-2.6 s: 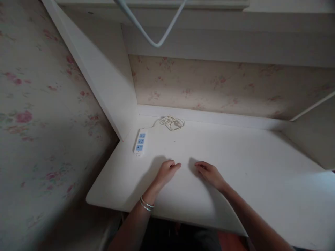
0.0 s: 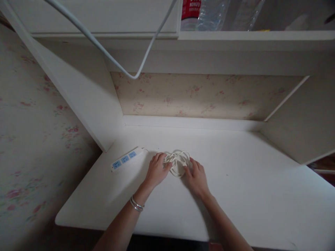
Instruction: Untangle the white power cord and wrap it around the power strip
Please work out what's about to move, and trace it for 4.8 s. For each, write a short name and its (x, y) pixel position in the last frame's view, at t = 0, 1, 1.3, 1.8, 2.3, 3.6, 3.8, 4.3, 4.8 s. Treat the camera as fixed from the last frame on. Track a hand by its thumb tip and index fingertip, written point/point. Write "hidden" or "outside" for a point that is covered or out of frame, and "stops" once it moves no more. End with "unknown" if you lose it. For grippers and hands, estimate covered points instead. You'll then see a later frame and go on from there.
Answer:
white power cord: (177, 162) (171, 164) (169, 164) (167, 166) stops
left hand: (170, 163)/(169, 156) (166, 161)/(169, 158) (164, 159)/(167, 156) (162, 160)/(164, 159) (162, 161)/(163, 160) (165, 159)/(169, 157) (166, 162)/(168, 156) (167, 162)/(167, 159) (163, 158)/(161, 157)
right hand: (187, 167)/(189, 160) (174, 168)/(172, 163) (177, 164)/(176, 156) (174, 167)/(173, 161) (172, 166)/(169, 163) (174, 164)/(175, 163) (174, 167)/(174, 164) (174, 167)/(175, 165) (174, 169)/(176, 170)

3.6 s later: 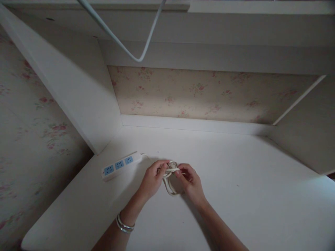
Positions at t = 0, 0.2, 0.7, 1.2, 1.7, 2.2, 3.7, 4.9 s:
white power cord: (171, 175) (171, 175) (172, 175) (168, 174) (169, 174) (173, 173) (172, 168) (172, 161)
left hand: (166, 165)/(170, 163) (166, 168)/(169, 161) (167, 169)/(168, 165) (163, 163)/(161, 163) (161, 163)/(160, 163) (161, 169)/(166, 167) (163, 165)/(159, 153) (166, 167)/(161, 162)
right hand: (177, 172)/(177, 171) (176, 175)/(176, 172) (177, 174)/(177, 173) (176, 177)/(178, 179) (177, 172)/(179, 173) (183, 165)/(184, 167) (173, 181)/(167, 177) (177, 173)/(179, 160)

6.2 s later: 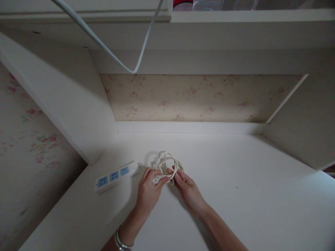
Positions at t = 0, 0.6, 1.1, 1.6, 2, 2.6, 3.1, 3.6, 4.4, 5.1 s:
white power cord: (167, 166) (168, 168) (169, 167) (170, 167) (172, 168) (173, 171) (172, 171) (170, 176) stops
left hand: (167, 178)/(162, 175) (168, 180)/(167, 175) (159, 173)/(161, 165) (168, 178)/(167, 173) (166, 178)/(169, 176) (169, 183)/(175, 183) (158, 172)/(161, 172) (161, 174)/(163, 170) (161, 177)/(165, 170) (161, 174)/(165, 172)
right hand: (176, 174)/(170, 170) (175, 175)/(172, 173) (179, 169)/(178, 168) (182, 169)/(180, 167) (190, 165)/(189, 160) (182, 178)/(183, 166) (178, 177)/(176, 169) (175, 176)/(170, 173) (177, 177)/(170, 174) (183, 168)/(180, 171)

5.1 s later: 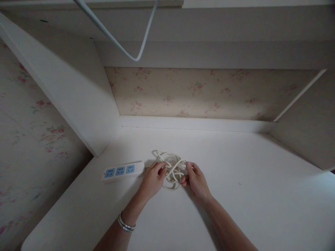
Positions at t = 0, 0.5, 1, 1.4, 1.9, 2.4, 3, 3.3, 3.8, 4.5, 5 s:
left hand: (166, 168)/(169, 166) (167, 170)/(171, 171) (168, 169)/(168, 176) (167, 168)/(167, 176) (169, 169)/(170, 174) (164, 164)/(166, 164) (153, 159)/(155, 157) (167, 169)/(166, 164) (162, 168)/(163, 170) (163, 165)/(161, 179) (168, 173)/(173, 169)

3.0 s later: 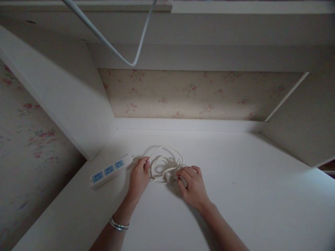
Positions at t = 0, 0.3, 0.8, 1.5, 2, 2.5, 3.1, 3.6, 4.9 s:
white power cord: (165, 168) (169, 168) (169, 173) (166, 174) (167, 174) (167, 173) (163, 171) (165, 173) (163, 176)
left hand: (148, 162)/(150, 159) (161, 171)/(161, 166) (157, 170)/(158, 172) (158, 167)/(156, 181) (163, 175)/(168, 171) (166, 174)/(169, 181) (158, 167)/(158, 166) (162, 173)/(165, 171) (157, 164)/(156, 167)
right hand: (180, 179)/(176, 178) (189, 173)/(186, 168) (185, 169)/(182, 168) (194, 165)/(197, 167) (198, 161)/(195, 159) (184, 167)/(179, 166) (185, 189)/(180, 173) (193, 164)/(196, 162) (183, 167)/(183, 164)

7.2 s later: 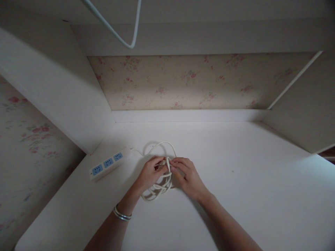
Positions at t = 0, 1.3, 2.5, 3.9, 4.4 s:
white power cord: (164, 174) (166, 178) (169, 178) (178, 174) (179, 174)
left hand: (169, 166)/(170, 162) (156, 162)/(153, 151) (160, 158)/(160, 167) (149, 152)/(148, 151) (160, 161)/(159, 159)
right hand: (174, 170)/(169, 164) (173, 168)/(177, 162) (170, 178)/(168, 158) (216, 149)/(213, 139) (217, 148)/(213, 140)

